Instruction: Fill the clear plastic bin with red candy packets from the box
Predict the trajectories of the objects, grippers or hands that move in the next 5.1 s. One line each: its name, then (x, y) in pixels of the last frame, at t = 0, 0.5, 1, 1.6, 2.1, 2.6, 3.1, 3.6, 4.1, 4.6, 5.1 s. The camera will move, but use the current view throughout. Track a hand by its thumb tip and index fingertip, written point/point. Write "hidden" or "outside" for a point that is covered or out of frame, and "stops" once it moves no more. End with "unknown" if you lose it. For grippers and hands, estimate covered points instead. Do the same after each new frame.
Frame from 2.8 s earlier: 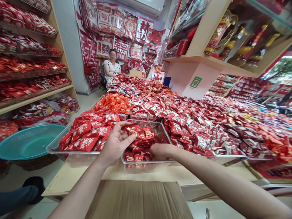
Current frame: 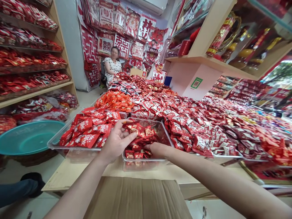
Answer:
handful of red candy packets: (133, 129) (133, 129) (134, 128) (129, 123) (132, 125) (133, 124) (131, 125) (123, 121) (127, 124) (129, 124) (135, 125)
red candy packet: hidden hidden hidden hidden hidden hidden (138, 125) (143, 130) (146, 150) hidden hidden
left hand: (137, 133)/(133, 123) (137, 133)/(132, 124) (137, 133)/(132, 123) (130, 125)/(124, 118) (134, 128)/(128, 119) (134, 128)/(129, 119) (132, 128)/(127, 118) (127, 125)/(119, 116) (130, 127)/(124, 117) (132, 128)/(126, 117) (137, 133)/(131, 119)
right hand: (150, 157)/(146, 151) (152, 156)/(152, 156) unknown

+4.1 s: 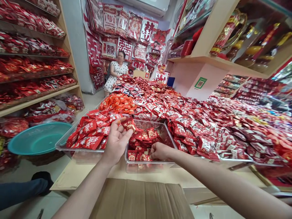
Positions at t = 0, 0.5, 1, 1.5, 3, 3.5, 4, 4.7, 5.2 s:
handful of red candy packets: (130, 126) (131, 126) (137, 127) hidden hidden hidden hidden hidden hidden
left hand: (132, 129)/(127, 119) (134, 131)/(129, 120) (139, 135)/(134, 121) (136, 132)/(134, 124) unknown
right hand: (151, 158)/(152, 157) (151, 165)/(154, 168) (142, 131)/(139, 127) (154, 153)/(153, 147) outside unknown

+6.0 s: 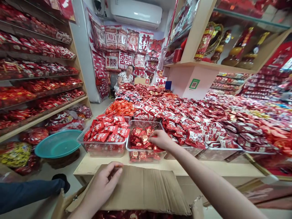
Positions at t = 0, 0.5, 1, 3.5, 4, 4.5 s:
small bunch of red candy packets: (148, 141) (136, 141) (138, 145) hidden hidden hidden
stack of red and gold candy packets: hidden hidden hidden hidden (144, 202) (141, 187)
left hand: (122, 171)/(123, 169) (124, 175)/(124, 176) (123, 176)/(124, 177) (121, 178)/(123, 177) (150, 191)/(152, 175) (141, 175)/(140, 170)
right hand: (149, 141)/(150, 142) (136, 147)/(138, 146) (139, 141)/(139, 136) unknown

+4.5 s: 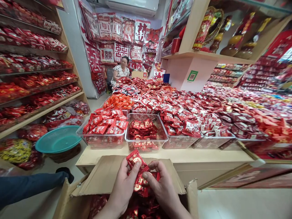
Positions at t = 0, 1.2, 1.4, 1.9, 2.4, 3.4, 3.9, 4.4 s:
stack of red and gold candy packets: (139, 172) (114, 165) (115, 165) (116, 165) (118, 170) hidden hidden (121, 180)
red candy packet: hidden hidden hidden hidden (132, 156) (137, 131) hidden hidden
left hand: (139, 162)/(138, 157) (117, 157)/(116, 155) (119, 157)/(118, 154) (120, 158)/(118, 155) (124, 164)/(121, 157) unknown
right hand: (145, 173)/(148, 169) (145, 141)/(146, 139) (146, 142)/(146, 141) (140, 133)/(140, 135) (134, 149)/(137, 149) (138, 135)/(138, 134) (130, 138)/(128, 137) (131, 148)/(134, 155)

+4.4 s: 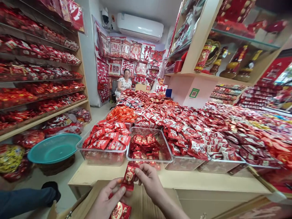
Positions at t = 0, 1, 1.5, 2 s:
red candy packet: (130, 176) (125, 181) (155, 151) hidden
right hand: (135, 170)/(137, 177) (128, 187)/(121, 184) (156, 150)/(157, 149) (154, 153)/(154, 152)

